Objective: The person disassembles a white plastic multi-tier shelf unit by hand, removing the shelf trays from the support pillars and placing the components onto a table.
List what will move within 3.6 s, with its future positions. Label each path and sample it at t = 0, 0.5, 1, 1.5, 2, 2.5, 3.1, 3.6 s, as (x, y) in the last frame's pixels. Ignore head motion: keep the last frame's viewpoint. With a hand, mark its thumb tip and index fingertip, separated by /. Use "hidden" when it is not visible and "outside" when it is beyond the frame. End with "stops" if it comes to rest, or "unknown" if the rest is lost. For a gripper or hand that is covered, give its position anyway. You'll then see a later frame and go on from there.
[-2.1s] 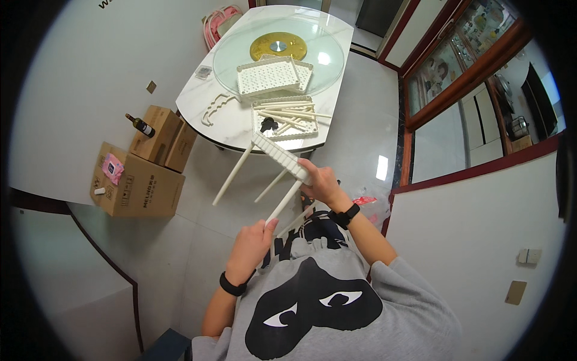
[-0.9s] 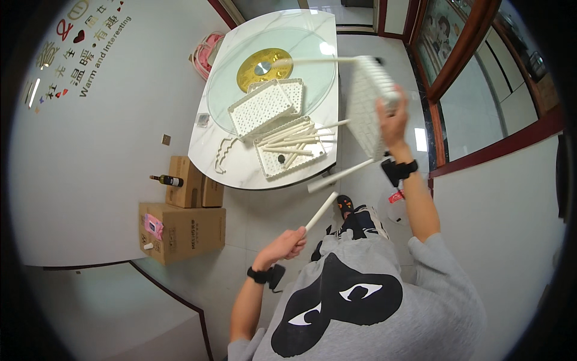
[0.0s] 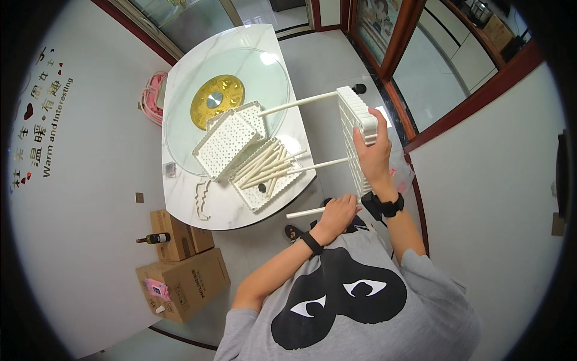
white perforated shelf tray: (357, 135) (364, 150) (400, 130) (326, 183) (322, 181) (325, 168) (361, 155) (320, 202)
white plastic support rod: (320, 210) (310, 212) (253, 202) hidden hidden hidden hidden hidden
white plastic support rod: (298, 102) (308, 92) (339, 84) (256, 171) (270, 179) (273, 174) (276, 169) hidden
white plastic support rod: (320, 165) (303, 169) (350, 142) (330, 144) (311, 146) (294, 148) (323, 128) hidden
black caster wheel: (360, 88) (377, 97) (419, 89) (313, 130) (309, 152) (336, 175) (383, 170) (348, 199)
black caster wheel: hidden hidden hidden (379, 202) (353, 171) (355, 154) (383, 152) (326, 180)
left hand: (359, 212)/(352, 203) (359, 215)/(345, 212) (288, 186)/(280, 187) (284, 153)/(280, 154) (293, 177)/(287, 184) (315, 194)/(309, 203) (277, 175)/(270, 175) (294, 158)/(288, 158)
right hand: (358, 129)/(372, 108) (378, 135)/(397, 118) (393, 156)/(415, 145) (324, 220)/(323, 209) (326, 216)/(332, 199) (322, 207)/(326, 192) (355, 188)/(364, 187) (342, 226)/(352, 221)

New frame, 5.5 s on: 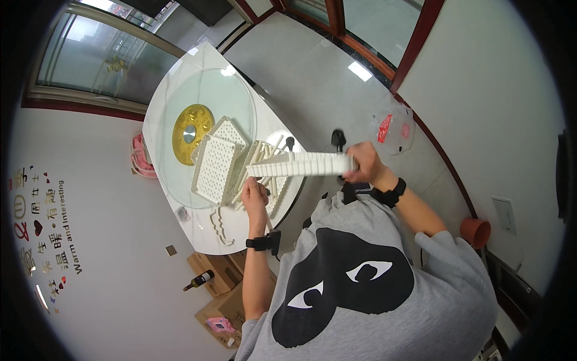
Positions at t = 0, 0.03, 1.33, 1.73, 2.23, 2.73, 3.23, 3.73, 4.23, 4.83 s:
white perforated shelf tray: (299, 164) (302, 163) (342, 154) (338, 151) (315, 183) (319, 185) (285, 228) (215, 188) (234, 256) (200, 168)
black caster wheel: (338, 138) (340, 132) (312, 185) (309, 178) (269, 175) (244, 173) stops
black caster wheel: (289, 143) (290, 146) (318, 143) (311, 161) (287, 174) (306, 158) hidden hidden hidden (275, 172)
left hand: (251, 177)/(263, 182) (251, 177)/(263, 183) (311, 193)/(322, 180) (311, 203)/(318, 190) (287, 237)/(285, 231) (275, 187)/(264, 168) (271, 187)/(270, 186) (245, 232)/(241, 233) (243, 290)/(235, 294) (262, 200)/(252, 194)
right hand: (342, 168)/(353, 153) (343, 166)/(353, 150) (337, 207)/(344, 181) (328, 208)/(335, 184) (337, 226)/(340, 205) (351, 217)/(362, 194) (334, 265)/(345, 244) (249, 251)/(220, 232) (281, 291)/(274, 276) (227, 158)/(212, 139)

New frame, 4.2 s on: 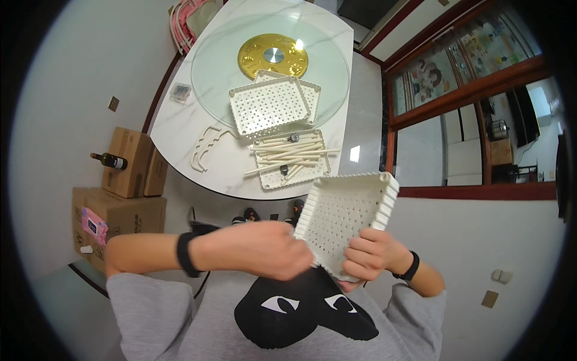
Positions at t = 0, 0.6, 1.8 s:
white perforated shelf tray: (344, 221) (357, 122) (265, 90)
left hand: (290, 254)/(281, 253) (280, 169)/(276, 155) (325, 246)/(325, 245)
right hand: (340, 276)/(362, 262) (386, 150)/(399, 133) (362, 157)/(357, 155)

